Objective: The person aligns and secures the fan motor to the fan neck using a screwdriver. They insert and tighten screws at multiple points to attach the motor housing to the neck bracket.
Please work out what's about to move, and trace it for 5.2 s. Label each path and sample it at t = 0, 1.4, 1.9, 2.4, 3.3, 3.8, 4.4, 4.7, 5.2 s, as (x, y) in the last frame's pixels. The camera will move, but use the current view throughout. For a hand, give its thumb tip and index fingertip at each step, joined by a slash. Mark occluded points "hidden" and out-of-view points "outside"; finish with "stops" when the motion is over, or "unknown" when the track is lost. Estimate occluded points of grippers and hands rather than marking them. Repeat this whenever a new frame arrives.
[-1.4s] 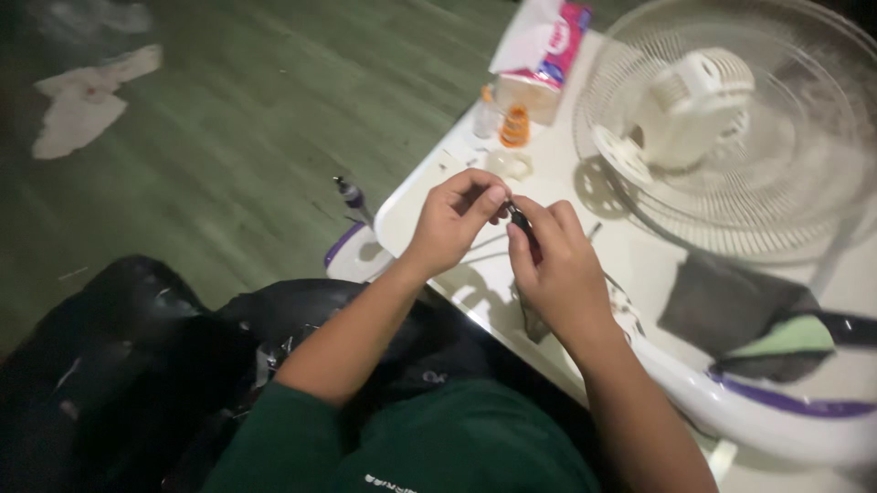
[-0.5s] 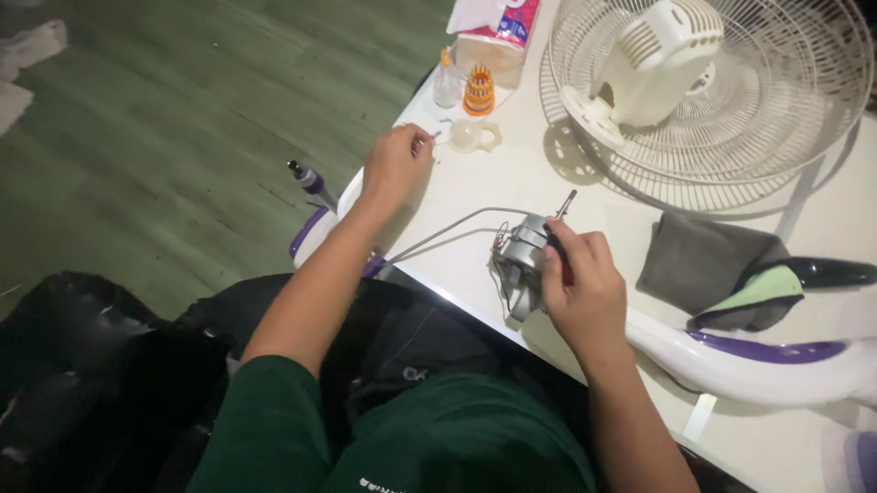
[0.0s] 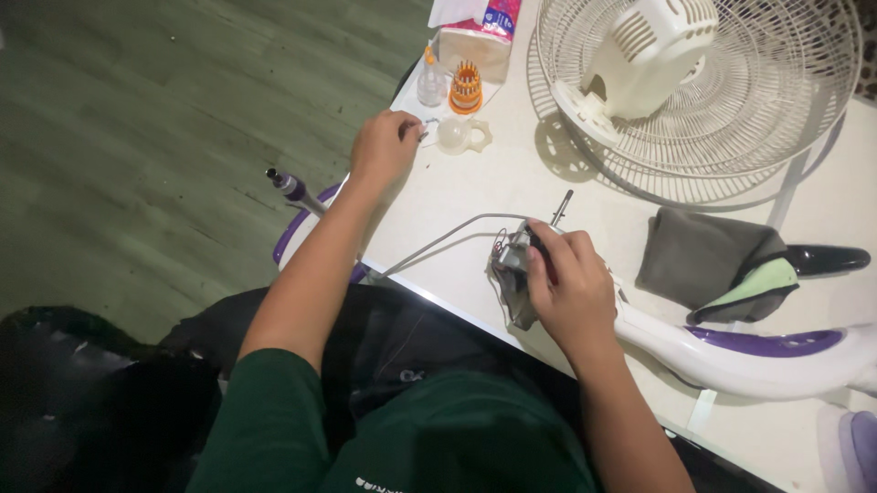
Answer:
red and black screwdriver: (543, 259) (549, 263) (554, 261) (556, 262) (557, 264) (557, 263) (555, 265) stops
translucent round plastic cap: (454, 134) (454, 134) (454, 134) (454, 134) (452, 132) (420, 122) (445, 164) (440, 169) (440, 169)
left hand: (420, 128)/(416, 128) (425, 130)/(410, 129) (443, 162)/(437, 162) (449, 165)/(441, 163) (452, 156)/(438, 110) (430, 138)/(406, 104) (449, 187)/(440, 149) (440, 149)/(434, 125) (434, 124)/(430, 121)
right hand: (531, 251)/(532, 225) (534, 255)/(537, 229) (538, 250)/(542, 226) (541, 253)/(544, 229) (542, 254)/(544, 229) stops

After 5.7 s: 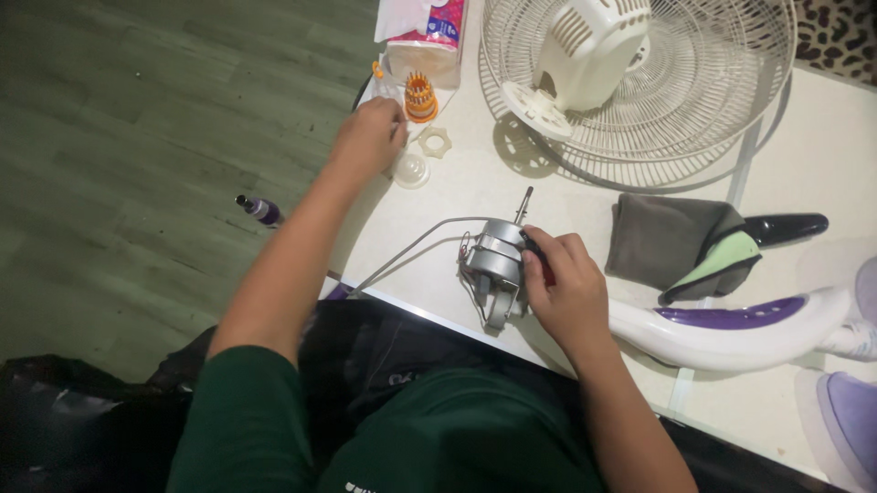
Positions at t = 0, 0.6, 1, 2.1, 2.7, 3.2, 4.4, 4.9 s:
red and black screwdriver: (541, 263) (558, 322) (567, 348) (551, 351) (550, 352) (557, 359) (511, 254) (471, 228)
left hand: (404, 124)/(398, 121) (501, 279)/(513, 268) (509, 299)/(529, 287) (511, 318)/(514, 312) (516, 324)/(519, 318) (516, 327)/(518, 322) (532, 265)/(534, 224) (472, 205)/(479, 208)
right hand: (525, 255)/(527, 231) (535, 311)/(542, 280) (543, 332)/(553, 309) (535, 349)/(533, 322) (532, 351)/(530, 326) (531, 356)/(544, 341) (545, 256)/(547, 241) (526, 290)/(533, 271)

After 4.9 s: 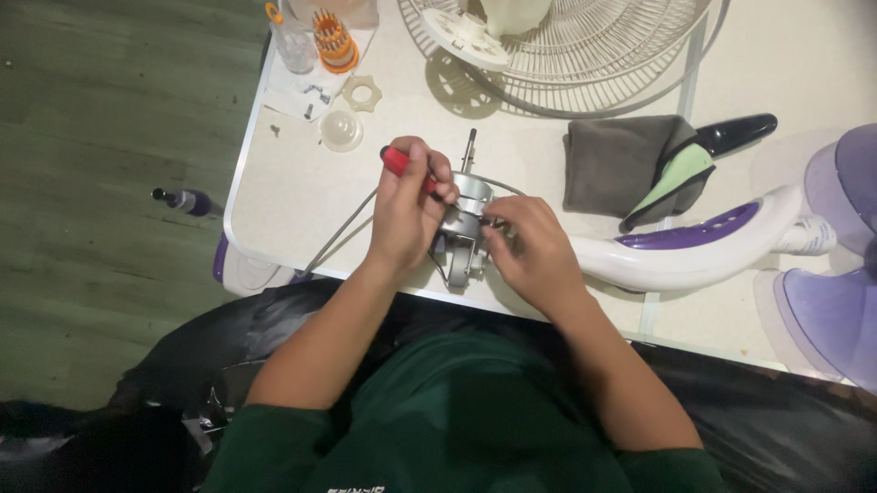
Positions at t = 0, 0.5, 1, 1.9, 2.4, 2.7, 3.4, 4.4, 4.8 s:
red and black screwdriver: (419, 177) (449, 188) (443, 169) (438, 186) (412, 191) (408, 196) (348, 210) hidden hidden
silver fan motor: (463, 212) (463, 212) (463, 212) (463, 211) (458, 209) (452, 211) (455, 214) (453, 217) (445, 210)
small metal screw: hidden (511, 205) (492, 168) (491, 189) (467, 189) (463, 195) hidden hidden hidden
left hand: (415, 151)/(424, 154) (462, 195)/(448, 176) (441, 163)/(437, 158) (437, 185)/(426, 166) (414, 189)/(407, 173) (402, 193)/(402, 184) (354, 187)/(352, 176) (436, 260)/(430, 173) (444, 251)/(418, 185)
right hand: (487, 233)/(491, 212) (506, 209)/(510, 201) (534, 274)/(531, 187) (537, 282)/(530, 198) (535, 279)/(528, 198) (536, 277)/(527, 200) (538, 274)/(529, 203) (545, 278)/(528, 208) (547, 277)/(524, 213)

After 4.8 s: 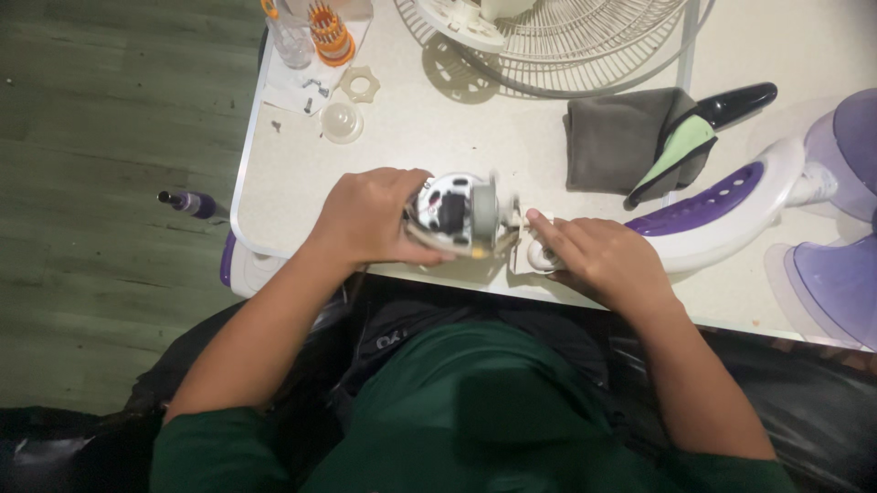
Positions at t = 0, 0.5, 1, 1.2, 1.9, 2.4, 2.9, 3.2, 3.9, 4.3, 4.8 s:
red and black screwdriver: hidden (403, 206) (402, 200) (402, 199) (405, 204) (402, 196) (398, 194) (394, 194) (406, 179) (469, 185) (518, 212)
silver fan motor: (449, 212) (451, 208) (455, 210) (455, 210) (454, 212) (452, 209) (446, 202) (447, 202) (470, 187) stops
white and purple fan neck: (689, 236) (685, 236) (683, 235) (682, 235) (691, 237) (684, 240) (675, 252) (673, 252) (678, 254) (681, 253) (664, 256)
left hand: (450, 253)/(421, 188) (441, 241)/(423, 182) (447, 208)/(413, 204) (448, 204)/(403, 209) (448, 218)/(418, 207) (445, 202)/(415, 197) (438, 190)/(411, 201) (438, 187)/(406, 198) (402, 182)/(425, 165) (476, 202)/(472, 164) (516, 231)/(509, 200)
right hand: (555, 275)/(529, 211) (552, 279)/(526, 214) (553, 276)/(528, 212) (554, 277)/(527, 213) (553, 274)/(525, 213) (548, 280)/(523, 212) (530, 280)/(510, 216) (531, 281)/(510, 216) (527, 285)/(507, 205) (519, 281)/(514, 208) (529, 236)/(522, 185)

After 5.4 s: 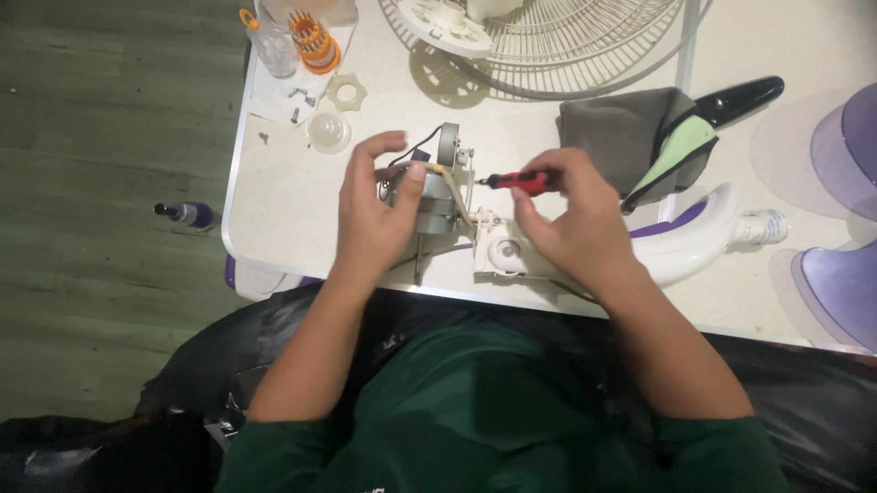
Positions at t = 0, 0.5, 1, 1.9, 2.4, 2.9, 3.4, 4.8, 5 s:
red and black screwdriver: (526, 179) (555, 183) (530, 151) (525, 163) (524, 164) (521, 163) (521, 165) (514, 165) (525, 166)
silver fan motor: (426, 201) (422, 200) (426, 199) (445, 184) (449, 184) (454, 183) (456, 185) (447, 193) (430, 200)
small metal screw: (477, 182) (504, 162) (485, 148) (481, 158) (477, 156) stops
left hand: (422, 171)/(399, 145) (444, 202)/(397, 155) (447, 190)/(423, 130) (475, 209)/(460, 140) (473, 207)/(460, 140) (471, 206)/(458, 139) (472, 210)/(457, 142) (465, 210)/(448, 142) (437, 193)/(393, 136)
right hand: (518, 194)/(537, 166) (559, 186)/(584, 181) (542, 164)/(511, 144) (534, 173)/(504, 154) (534, 171)/(503, 154) (525, 172)/(503, 154) (516, 170)/(500, 153) (504, 166)/(493, 159) (508, 176)/(514, 168)

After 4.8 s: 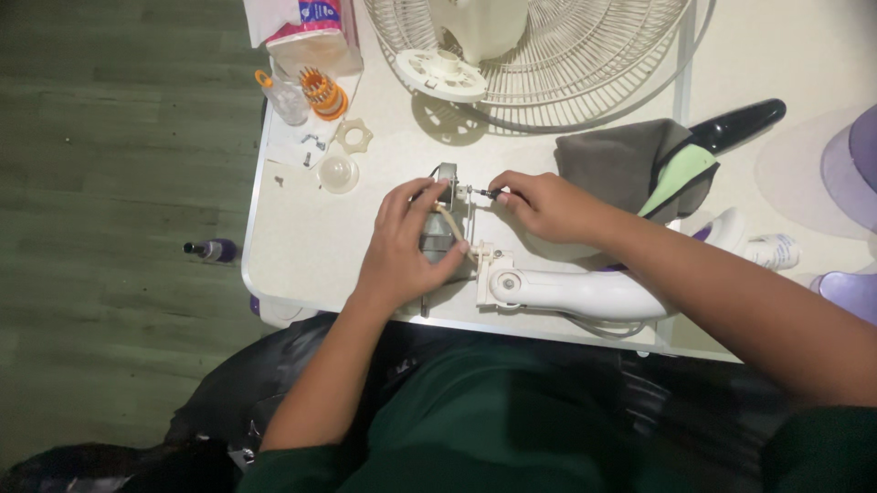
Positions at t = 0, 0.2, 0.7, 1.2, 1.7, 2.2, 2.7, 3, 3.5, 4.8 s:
red and black screwdriver: (511, 197) (522, 198) (534, 284) (565, 295) (576, 296) (579, 311) (574, 324) (569, 346) (572, 361) (606, 293)
silver fan motor: (437, 237) (426, 239) (427, 235) (433, 232) (430, 235) (434, 260) (434, 258) (430, 255) (424, 257) (440, 259)
white and purple fan neck: (630, 293) (630, 293) (650, 287) (667, 289) (676, 294) (679, 296) (685, 311) (685, 324) (701, 327) (720, 296)
left hand: (461, 247)/(441, 184) (434, 231)/(390, 177) (441, 242)/(391, 203) (453, 255)/(398, 187) (448, 288)/(398, 206) (433, 284)/(399, 234) (444, 299)/(412, 214) (442, 290)/(412, 210) (445, 313)/(394, 205) (444, 266)/(400, 260)
right hand: (501, 200)/(491, 192) (505, 209)/(513, 199) (534, 337)/(538, 282) (557, 319)/(555, 282) (564, 323)/(560, 283) (568, 329)/(579, 300) (573, 349)/(573, 309) (568, 363)/(570, 326) (562, 358)/(584, 335) (585, 325)/(571, 267)

